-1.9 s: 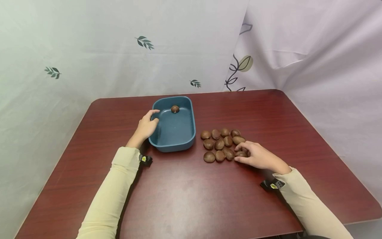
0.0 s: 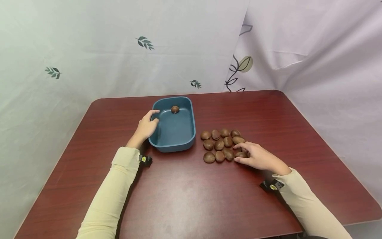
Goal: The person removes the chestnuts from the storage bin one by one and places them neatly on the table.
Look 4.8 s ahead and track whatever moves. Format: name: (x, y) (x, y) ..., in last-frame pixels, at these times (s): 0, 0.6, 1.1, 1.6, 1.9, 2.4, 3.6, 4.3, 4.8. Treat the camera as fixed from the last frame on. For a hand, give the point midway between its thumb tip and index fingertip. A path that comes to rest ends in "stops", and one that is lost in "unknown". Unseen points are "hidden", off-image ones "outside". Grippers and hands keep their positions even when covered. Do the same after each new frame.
right hand: (233, 156) (234, 156) (233, 157) (234, 158) (235, 158) (238, 155) (200, 127) (172, 109) (169, 110)

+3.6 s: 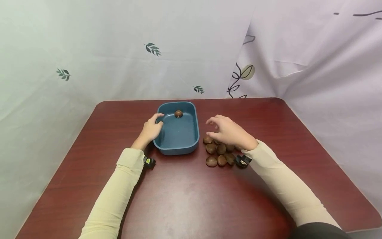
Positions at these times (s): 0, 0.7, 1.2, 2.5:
right hand: (205, 130) (177, 113) (174, 114) (173, 125)

